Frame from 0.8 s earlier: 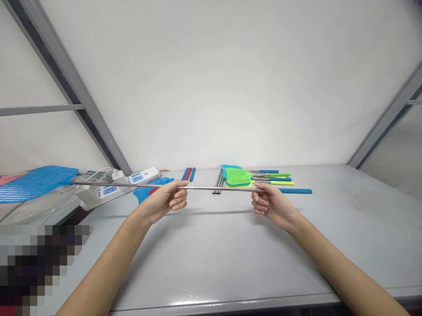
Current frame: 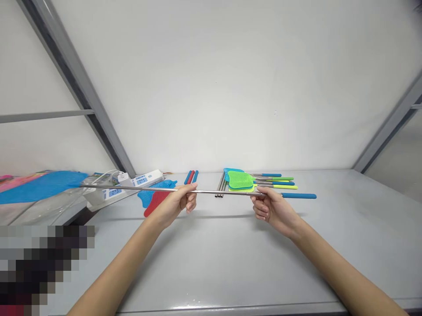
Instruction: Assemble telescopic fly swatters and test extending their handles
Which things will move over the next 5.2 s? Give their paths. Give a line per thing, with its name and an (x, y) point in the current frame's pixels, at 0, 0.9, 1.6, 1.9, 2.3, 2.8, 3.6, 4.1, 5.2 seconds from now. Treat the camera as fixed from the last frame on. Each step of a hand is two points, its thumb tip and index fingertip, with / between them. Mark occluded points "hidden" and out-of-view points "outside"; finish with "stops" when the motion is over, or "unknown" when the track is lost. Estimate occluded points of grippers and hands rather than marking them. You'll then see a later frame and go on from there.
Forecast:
blue telescopic fly swatter: (158, 190) (153, 215) (148, 214) (155, 219) (151, 215) (158, 202) (158, 196) (156, 194) (149, 194)
left hand: (196, 185)/(189, 200) (235, 208)/(227, 227) (232, 209)/(227, 232) (234, 209)/(229, 232) (234, 210)/(227, 232) (229, 205)/(218, 219) (217, 196)/(208, 207) (207, 192)/(196, 203) (205, 190)/(194, 203)
right hand: (260, 189)/(255, 202) (241, 209)/(235, 227) (241, 212)/(250, 230) (243, 211)/(255, 228) (243, 212)/(255, 230) (242, 207)/(254, 222) (251, 199)/(264, 213) (256, 195)/(270, 207) (261, 190)/(275, 199)

